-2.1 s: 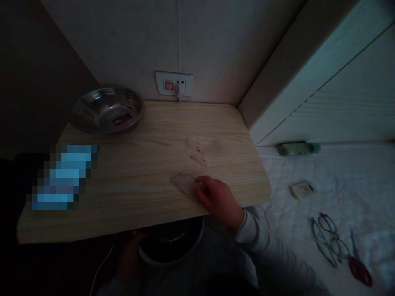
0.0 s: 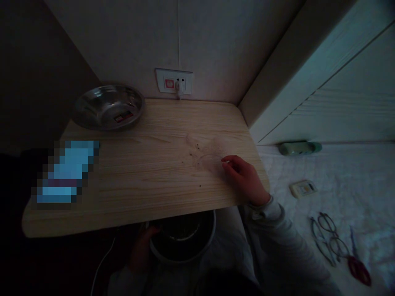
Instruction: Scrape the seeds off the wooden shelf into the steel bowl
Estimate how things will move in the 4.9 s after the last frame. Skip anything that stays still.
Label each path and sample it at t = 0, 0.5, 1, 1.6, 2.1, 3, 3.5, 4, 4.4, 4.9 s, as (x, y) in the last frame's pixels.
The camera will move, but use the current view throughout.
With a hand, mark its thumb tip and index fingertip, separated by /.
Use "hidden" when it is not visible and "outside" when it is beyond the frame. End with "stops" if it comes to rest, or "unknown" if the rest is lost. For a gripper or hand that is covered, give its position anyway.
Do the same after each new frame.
clear plastic semicircular scraper: (212, 163) (213, 174) (210, 195) (189, 209) (202, 179) (204, 177) (202, 178) (201, 179) (200, 180) (194, 183)
steel bowl of green seeds: (182, 232) (190, 232) (189, 230) (187, 229) (187, 227) stops
right hand: (224, 166)/(221, 163) (228, 177)/(224, 174) (225, 198)/(220, 192) (205, 210)/(199, 206) (214, 186)/(213, 181) (218, 183)/(215, 177) (216, 183)/(213, 178) (216, 184)/(213, 179) (215, 186)/(211, 181) (209, 189)/(205, 184)

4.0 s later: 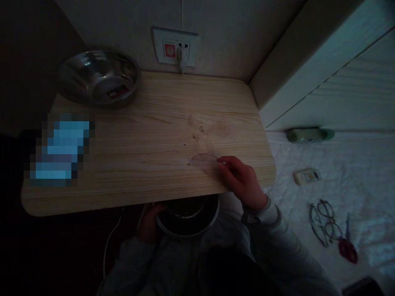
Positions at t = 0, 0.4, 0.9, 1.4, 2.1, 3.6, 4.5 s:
clear plastic semicircular scraper: (204, 163) (203, 164) (197, 167) (199, 176) (199, 160) (202, 157) (209, 163)
right hand: (221, 168)/(216, 163) (219, 170)/(214, 165) (213, 173)/(208, 168) (213, 181)/(210, 175) (211, 166)/(209, 161) (211, 163)/(210, 152) (224, 169)/(218, 159)

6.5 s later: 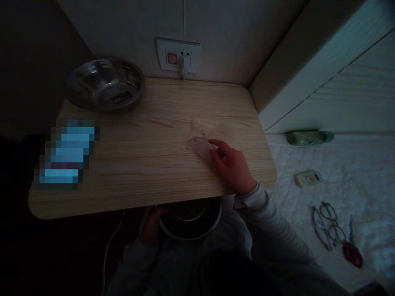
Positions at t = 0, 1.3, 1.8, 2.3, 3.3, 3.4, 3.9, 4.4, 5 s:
clear plastic semicircular scraper: (200, 148) (177, 169) (189, 155) (213, 147) (214, 129) (213, 129) (213, 135) (206, 148) (196, 145)
steel bowl of green seeds: (190, 210) (176, 210) (182, 212) (184, 213) (187, 216) stops
scattered small seeds: (196, 141) (199, 136) (199, 136) (199, 136) (201, 133) (200, 135) (199, 141) (193, 149) (194, 152)
left hand: (169, 207)/(170, 205) (152, 213)/(147, 209) (161, 207)/(161, 205) unknown
right hand: (212, 153)/(208, 143) (190, 173)/(183, 164) (198, 162)/(196, 150) (223, 150)/(220, 143) (225, 127)/(221, 122) (223, 128)/(219, 124) (224, 136)/(220, 131) (220, 148)/(215, 143) (210, 143)/(205, 138)

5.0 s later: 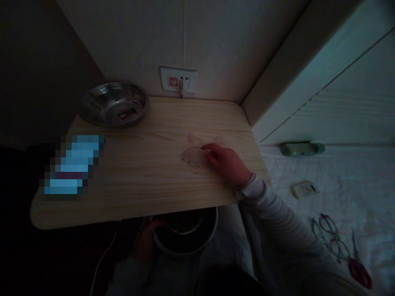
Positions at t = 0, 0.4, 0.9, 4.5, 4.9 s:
clear plastic semicircular scraper: (194, 156) (192, 162) (201, 167) (186, 180) (170, 170)
steel bowl of green seeds: (185, 225) (185, 225) (187, 222) hidden (174, 224)
scattered small seeds: (192, 163) (185, 172) (191, 171) (164, 188) (164, 188)
right hand: (207, 155)/(202, 150) (205, 161)/(199, 155) (214, 170)/(209, 163) (200, 182)/(193, 176) (183, 171)/(177, 165)

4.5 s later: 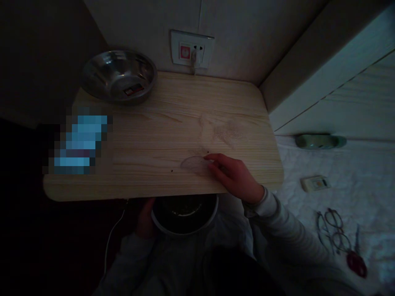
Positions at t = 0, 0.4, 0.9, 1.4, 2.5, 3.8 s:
clear plastic semicircular scraper: (195, 164) (179, 153) (168, 169) (179, 184) (216, 168) (192, 173)
steel bowl of green seeds: hidden (181, 205) (178, 206) (182, 206) (192, 209) (191, 213)
scattered small seeds: (172, 171) (172, 171) (164, 179) (207, 152) (207, 172) hidden
right hand: (210, 167)/(203, 161) (193, 155)/(187, 148) (181, 167)/(174, 161) (197, 181)/(188, 174) (233, 170)/(226, 163) (206, 174)/(201, 169)

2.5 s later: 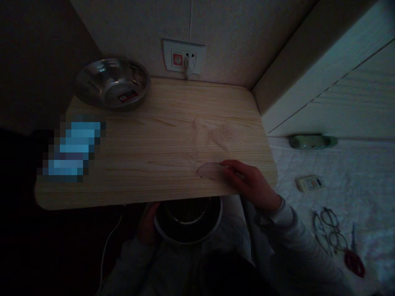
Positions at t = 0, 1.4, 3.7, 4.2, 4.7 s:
clear plastic semicircular scraper: (210, 171) (186, 177) (246, 142) (256, 138) (252, 136)
steel bowl of green seeds: (188, 214) (187, 217) (160, 231) (241, 65) (246, 84)
left hand: (160, 203)/(163, 200) (163, 200)/(164, 202) (109, 238)/(118, 228) (215, 73)/(213, 72) (227, 81)/(225, 84)
right hand: (226, 173)/(219, 166) (200, 178)/(196, 173) (259, 141)/(252, 137) (267, 144)/(261, 137) (263, 145)/(255, 139)

